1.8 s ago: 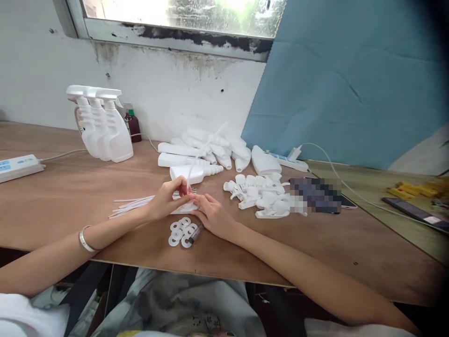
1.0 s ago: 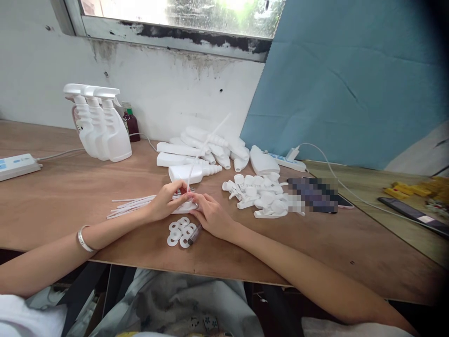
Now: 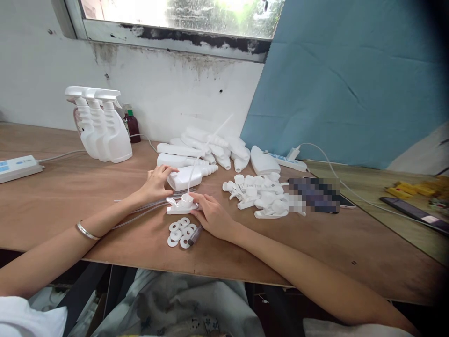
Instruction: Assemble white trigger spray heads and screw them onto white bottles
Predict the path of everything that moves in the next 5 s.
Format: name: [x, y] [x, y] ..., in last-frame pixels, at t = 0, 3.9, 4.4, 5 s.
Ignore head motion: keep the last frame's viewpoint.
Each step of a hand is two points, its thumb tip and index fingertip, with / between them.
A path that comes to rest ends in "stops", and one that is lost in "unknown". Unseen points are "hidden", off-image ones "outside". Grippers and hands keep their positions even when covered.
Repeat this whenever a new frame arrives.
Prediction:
white plastic bottle: [188, 177] [150, 162] [169, 171] [172, 169]
white trigger spray head: [182, 205] [218, 188] [215, 194] [220, 191]
thin white dip tube: [204, 146] [193, 178] hidden hidden
left hand: [173, 190]/[178, 174] [132, 147]/[131, 150] [152, 154]/[154, 159] [155, 153]/[157, 155]
right hand: [193, 210]/[188, 196] [209, 188]/[218, 181] [204, 196]/[209, 187] [208, 189]/[214, 187]

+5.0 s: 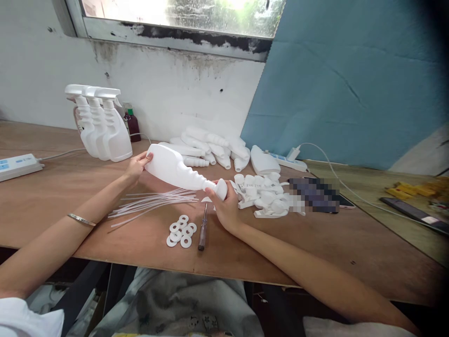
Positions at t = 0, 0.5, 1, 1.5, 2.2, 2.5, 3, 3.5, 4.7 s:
white plastic bottle: [172, 168] [173, 169] [173, 165] [173, 164] [172, 171] [171, 177] [170, 173] [171, 165] [165, 172]
left hand: [155, 152]/[157, 154] [145, 147]/[148, 156] [146, 158]/[146, 150] [152, 155]/[149, 147] [150, 153]/[145, 153] [152, 153]/[150, 153] [150, 149]/[149, 168] [150, 161]/[156, 154] [151, 153]/[155, 156]
right hand: [207, 188]/[213, 187] [212, 185]/[216, 183] [213, 185]/[215, 183] [213, 185]/[215, 183] [212, 185]/[215, 183] [212, 186]/[212, 185] [207, 195]/[213, 190] [215, 182]/[216, 181] [211, 185]/[211, 184]

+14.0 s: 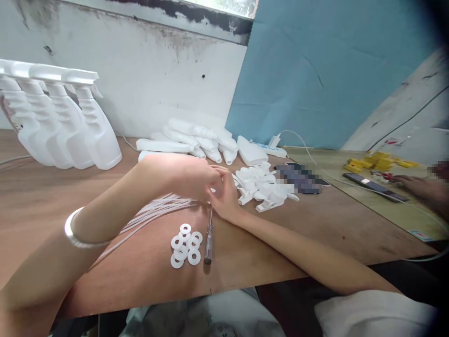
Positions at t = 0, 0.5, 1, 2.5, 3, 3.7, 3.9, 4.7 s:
white trigger spray head: [214, 188] [204, 190] stops
white ring washer: [196, 237] [196, 237] [184, 219] hidden hidden hidden hidden hidden
right hand: [205, 187]/[210, 172] [185, 243]/[178, 236] [187, 219]/[186, 220] [203, 189]/[204, 185] [200, 190]/[201, 186] [198, 192]/[204, 176] [198, 192]/[203, 177] [200, 190]/[201, 185]

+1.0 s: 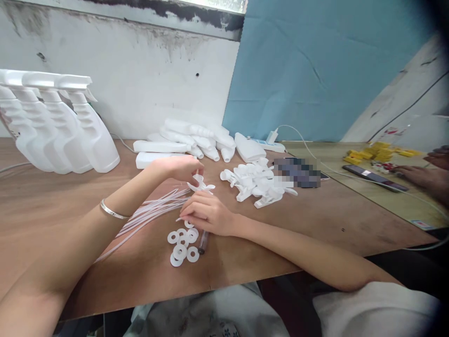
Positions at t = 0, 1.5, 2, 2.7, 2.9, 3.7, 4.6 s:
left hand: [197, 185]/[199, 177] [177, 178]/[182, 166] [186, 184]/[196, 182] [185, 181]/[193, 185] [182, 184]/[192, 186] [183, 184]/[195, 183] [186, 180]/[195, 182]
right hand: [185, 217]/[185, 219] [201, 187]/[202, 183] [198, 189]/[199, 185] [197, 191]/[201, 175] [197, 191]/[200, 175] [198, 189]/[199, 184] [197, 186]/[201, 184]

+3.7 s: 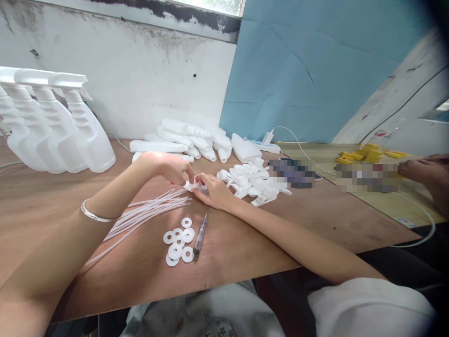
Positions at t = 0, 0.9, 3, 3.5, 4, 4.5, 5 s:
left hand: [180, 184]/[191, 183] [182, 180]/[191, 182] [161, 167]/[157, 167] [176, 191]/[175, 187] [171, 182]/[170, 182] [164, 184]/[159, 182] [187, 196]/[190, 176]
right hand: [194, 189]/[195, 184] [193, 186]/[197, 184] [195, 187]/[192, 175] [195, 193]/[191, 185] [190, 201]/[190, 201] [202, 180]/[199, 182] [212, 168]/[205, 169]

